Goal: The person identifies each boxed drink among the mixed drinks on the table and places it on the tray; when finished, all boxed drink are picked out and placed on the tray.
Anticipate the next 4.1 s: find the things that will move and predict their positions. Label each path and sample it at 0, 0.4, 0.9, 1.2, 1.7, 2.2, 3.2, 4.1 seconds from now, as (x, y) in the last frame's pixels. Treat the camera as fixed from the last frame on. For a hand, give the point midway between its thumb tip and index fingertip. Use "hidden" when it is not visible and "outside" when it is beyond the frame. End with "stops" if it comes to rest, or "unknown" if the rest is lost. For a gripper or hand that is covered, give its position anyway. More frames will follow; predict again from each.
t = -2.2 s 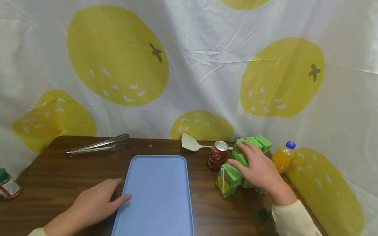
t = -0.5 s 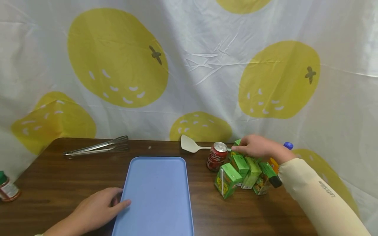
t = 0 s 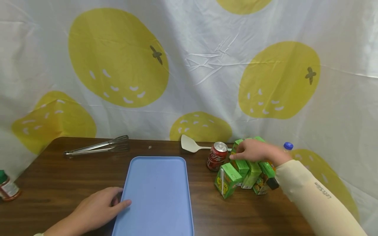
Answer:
green juice box with yellow fruit faces: (240, 168) (240, 168) (240, 168) (240, 168) (235, 163) (233, 165) stops

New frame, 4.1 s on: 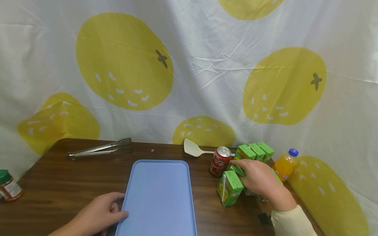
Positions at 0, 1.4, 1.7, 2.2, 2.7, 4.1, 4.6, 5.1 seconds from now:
green juice box with yellow fruit faces: (238, 170) (238, 161) (233, 158) (221, 160) (202, 163) (154, 166) (148, 163) (145, 163)
right hand: (234, 166) (237, 150) (235, 148) (222, 151) (204, 155) (155, 155) (148, 153) (146, 153)

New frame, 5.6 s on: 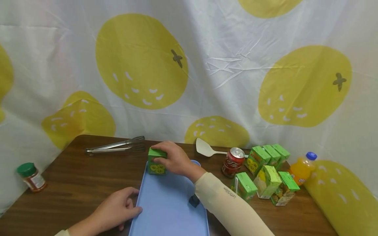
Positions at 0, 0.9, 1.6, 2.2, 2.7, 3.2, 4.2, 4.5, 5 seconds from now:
right hand: (157, 152) (160, 151) (172, 154) (193, 163) (221, 164) (250, 161) (260, 162) (260, 164) (259, 168)

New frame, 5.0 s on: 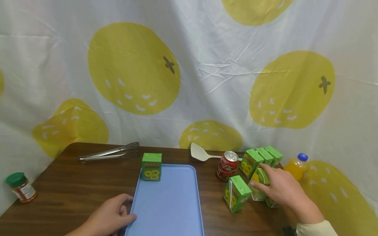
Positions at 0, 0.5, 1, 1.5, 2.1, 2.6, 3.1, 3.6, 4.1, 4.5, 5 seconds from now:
pale yellow-green juice box: (259, 184) (258, 183) (256, 184) (254, 183) (254, 183) (255, 183) (254, 181) (254, 173) (252, 167) (249, 164) (241, 165)
right hand: (253, 170) (252, 170) (250, 171) (249, 173) (247, 174) (248, 175) (248, 174) (251, 167) (250, 161) (252, 161) (246, 162)

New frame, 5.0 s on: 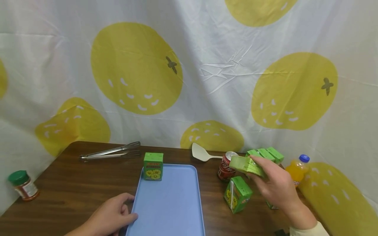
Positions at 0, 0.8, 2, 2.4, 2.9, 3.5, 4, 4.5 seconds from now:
pale yellow-green juice box: (245, 166) (221, 167) (175, 175) (165, 177) (156, 180) (153, 180) stops
right hand: (248, 163) (223, 163) (177, 169) (168, 170) (159, 171) (155, 171) (152, 171) (151, 170)

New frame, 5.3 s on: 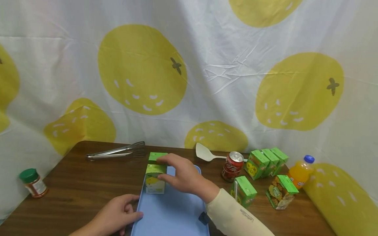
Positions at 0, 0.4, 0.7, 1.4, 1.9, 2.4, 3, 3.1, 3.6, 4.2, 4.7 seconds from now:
right hand: (162, 166) (168, 167) (175, 170) (196, 173) (218, 171) (242, 170) (263, 169) (265, 169) (268, 170) (272, 171) (274, 171)

